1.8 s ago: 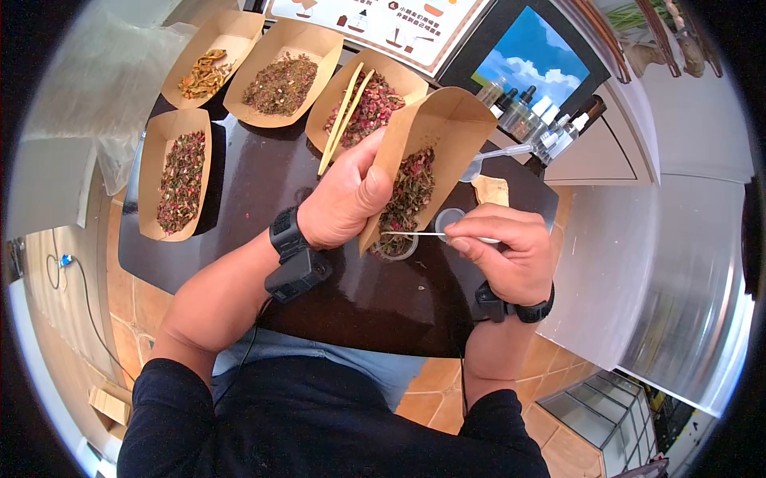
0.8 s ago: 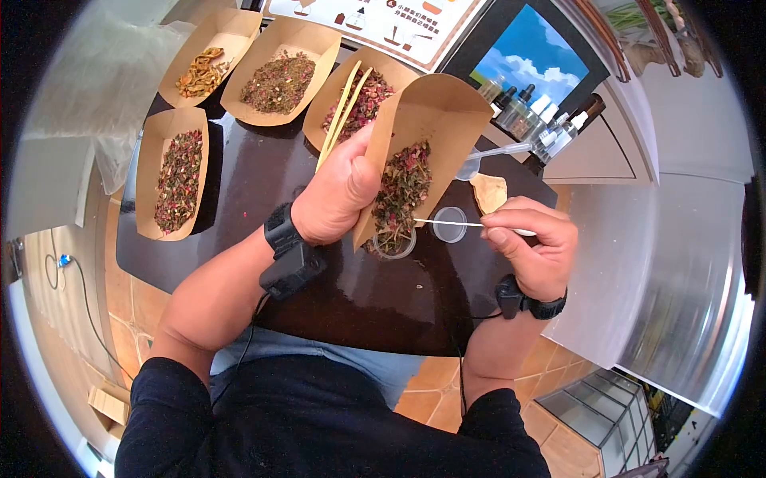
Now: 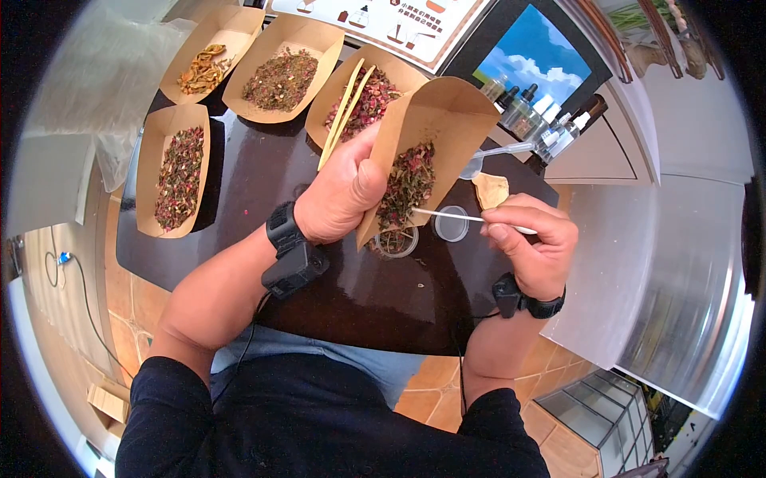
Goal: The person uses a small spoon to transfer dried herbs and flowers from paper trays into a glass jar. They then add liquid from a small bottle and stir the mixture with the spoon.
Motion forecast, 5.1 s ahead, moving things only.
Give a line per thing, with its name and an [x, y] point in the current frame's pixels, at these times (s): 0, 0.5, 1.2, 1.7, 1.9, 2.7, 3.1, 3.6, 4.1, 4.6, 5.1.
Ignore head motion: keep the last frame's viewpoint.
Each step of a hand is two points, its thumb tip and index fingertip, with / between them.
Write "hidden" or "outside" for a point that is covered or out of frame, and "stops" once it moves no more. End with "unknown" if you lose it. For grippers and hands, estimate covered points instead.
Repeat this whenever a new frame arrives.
small white spoon: [473, 219] [459, 222] [451, 229] [484, 192] [479, 200] [475, 217] [468, 221] [469, 220] [464, 226] [474, 204] [472, 215]
right hand: [483, 231]/[482, 217] [472, 232]/[469, 217] [463, 240]/[460, 224] [496, 214]/[500, 193] [490, 215]/[493, 195] [487, 224]/[486, 209] [481, 229]/[478, 214] [481, 228]/[478, 214] [478, 233]/[475, 219] [486, 219]/[488, 200] [483, 227]/[482, 211]

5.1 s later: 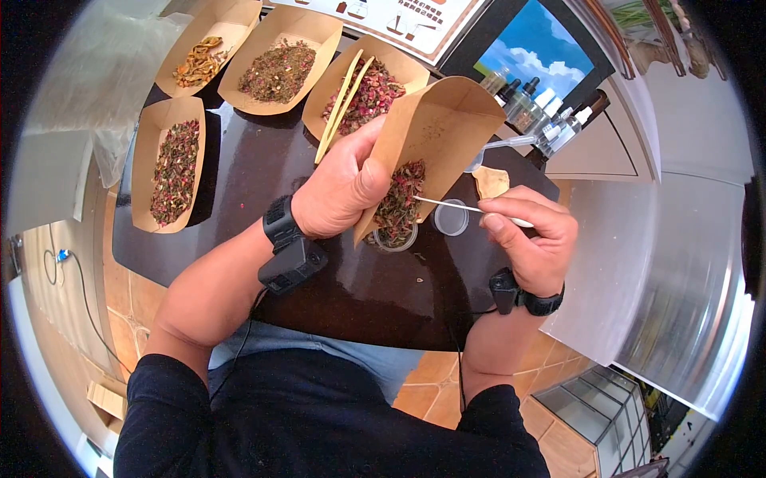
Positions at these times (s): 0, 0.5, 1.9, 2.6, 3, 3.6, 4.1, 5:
small white spoon: [473, 209] [470, 214] [470, 212] [463, 221] [471, 219] [456, 224] [442, 222] [460, 220]
right hand: [484, 221]/[483, 204] [480, 223]/[478, 208] [482, 222]/[480, 206] [475, 229]/[472, 216] [481, 227]/[480, 212] [466, 232]/[463, 217] [459, 234]/[455, 217] [477, 230]/[473, 214]

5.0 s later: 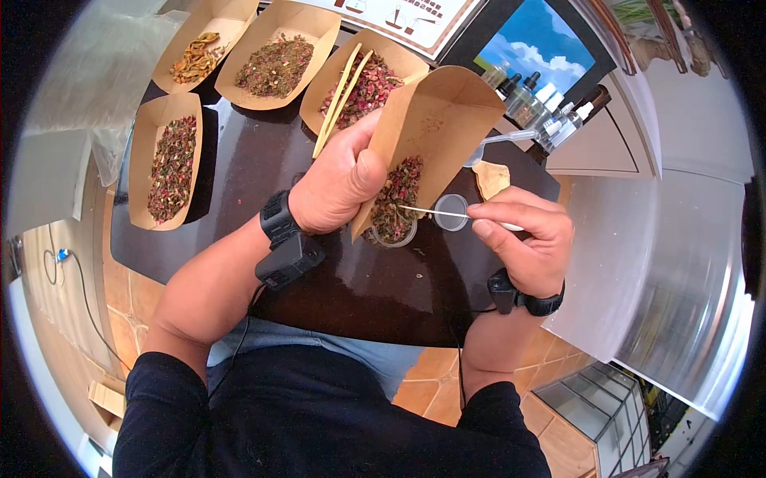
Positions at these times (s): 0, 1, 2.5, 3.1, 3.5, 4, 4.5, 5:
small white spoon: [461, 215] [466, 220] [448, 223] [442, 224] [441, 228] [476, 215] [469, 223] [456, 227]
right hand: [478, 225]/[474, 209] [481, 228]/[479, 213] [462, 234]/[458, 216] [455, 239]/[450, 219] [455, 242]/[449, 223] [484, 231]/[482, 214] [481, 238]/[475, 219] [465, 238]/[462, 218]

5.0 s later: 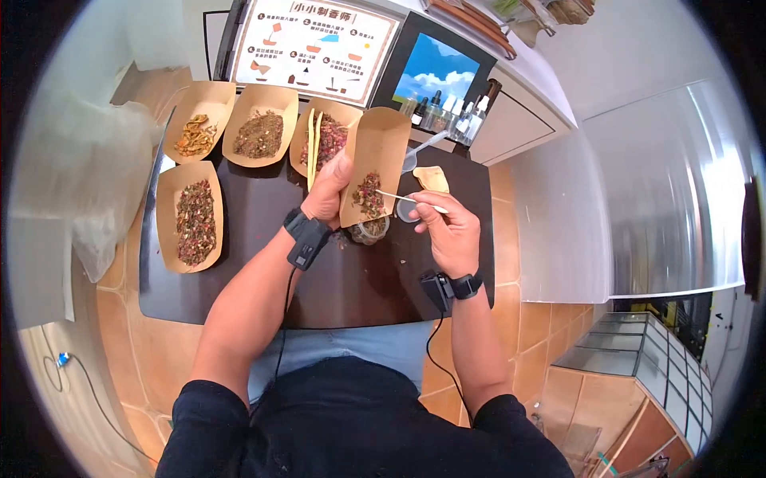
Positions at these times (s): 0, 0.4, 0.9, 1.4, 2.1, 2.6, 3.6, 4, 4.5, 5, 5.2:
brown paper tray: [376, 166] [371, 167] [368, 167] [368, 166] [364, 166] [362, 159] [373, 188] [370, 180] [400, 111] [390, 106] [388, 106]
small white spoon: [413, 201] [415, 211] [417, 220] [414, 221] [408, 221] [424, 215] [450, 152] [432, 146] [460, 154] [449, 131] [448, 128]
left hand: [345, 155]/[374, 143] [347, 155]/[375, 143] [347, 154]/[374, 145] [345, 154]/[375, 143] [343, 153]/[375, 145] [330, 145]/[370, 140] [352, 147]/[392, 156] [336, 133]/[387, 146] [306, 128]/[338, 128] [283, 125]/[287, 126] [286, 130]/[286, 132]
right hand: [421, 204]/[415, 195] [422, 215]/[418, 206] [426, 222]/[420, 214] [424, 224]/[418, 216] [413, 225]/[408, 218] [435, 218]/[429, 211] [418, 154]/[424, 143] [406, 151]/[402, 160] [443, 127]/[438, 131] [430, 123]/[423, 126] [428, 119]/[420, 124]

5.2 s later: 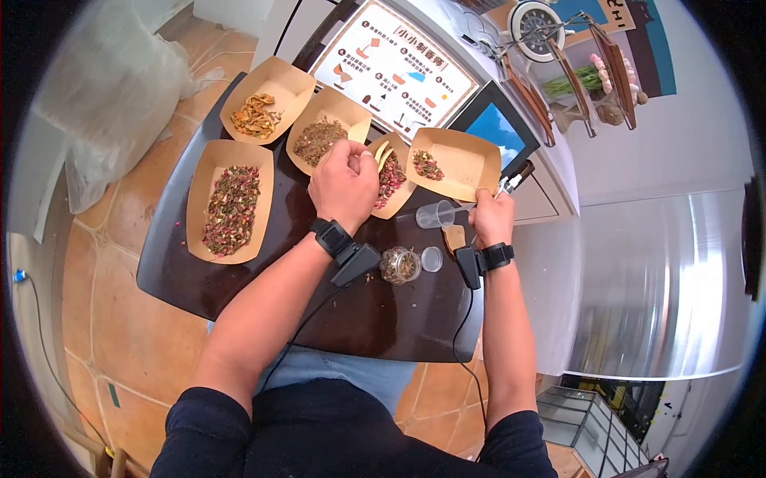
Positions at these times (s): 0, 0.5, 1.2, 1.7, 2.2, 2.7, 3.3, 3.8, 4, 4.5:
brown paper tray: [454, 165] [449, 164] [448, 164] [475, 181] [360, 314] [289, 296] [282, 261] [290, 252] stops
small white spoon: [494, 201] [492, 198] [490, 193] [443, 213] [390, 235] [335, 258] [318, 270] [430, 304] [486, 309] [463, 294]
paper tray of mixed herbs and petals: [230, 201] [230, 201] [230, 201] [230, 201] [230, 201] [226, 202] [198, 225] stops
left hand: [364, 154]/[360, 154] [366, 155]/[361, 156] [360, 148]/[357, 152] [385, 159]/[381, 157] [204, 188]/[182, 154] [190, 222]/[178, 193] [164, 249]/[159, 227] [238, 289]/[233, 265] [336, 339]/[350, 322] [317, 292]/[329, 275]
right hand: [481, 188]/[472, 189] [479, 189]/[471, 183] [480, 183]/[476, 178] [494, 208]/[495, 205] [402, 286]/[395, 283] [325, 256]/[329, 268] [307, 273]/[307, 289] [425, 307]/[421, 303] [502, 294]/[482, 283] [472, 288]/[452, 289]

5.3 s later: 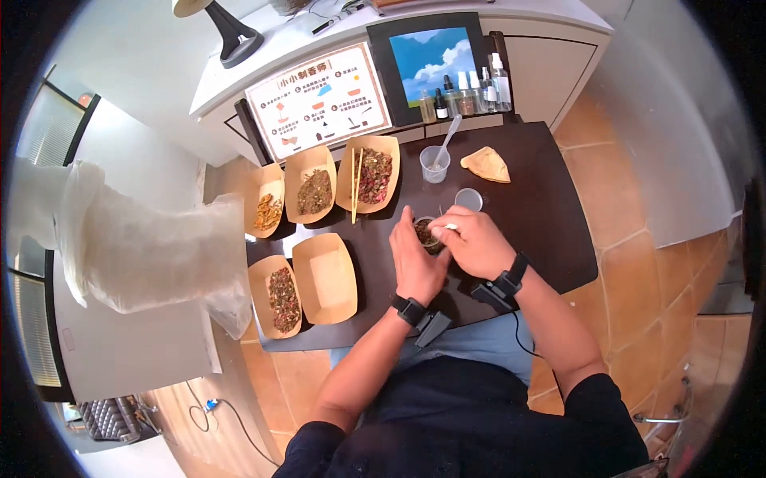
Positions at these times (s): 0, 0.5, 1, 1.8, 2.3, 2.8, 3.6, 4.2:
small white spoon: [445, 229] [440, 241] [445, 235] [454, 216] [439, 221] [439, 223] [439, 227] [433, 233]
left hand: [445, 245]/[408, 208] [442, 250]/[415, 220] [446, 256]/[424, 218] [449, 256]/[419, 220] [449, 253]/[412, 215] [446, 251]/[419, 215] [448, 258]/[420, 220] [444, 266]/[416, 224]
right hand: [442, 226]/[437, 222] [437, 247]/[433, 243] [446, 236]/[440, 231] [450, 214]/[452, 215] [437, 215]/[433, 211] [438, 228]/[432, 221] [437, 230]/[435, 222] [430, 236]/[431, 232]

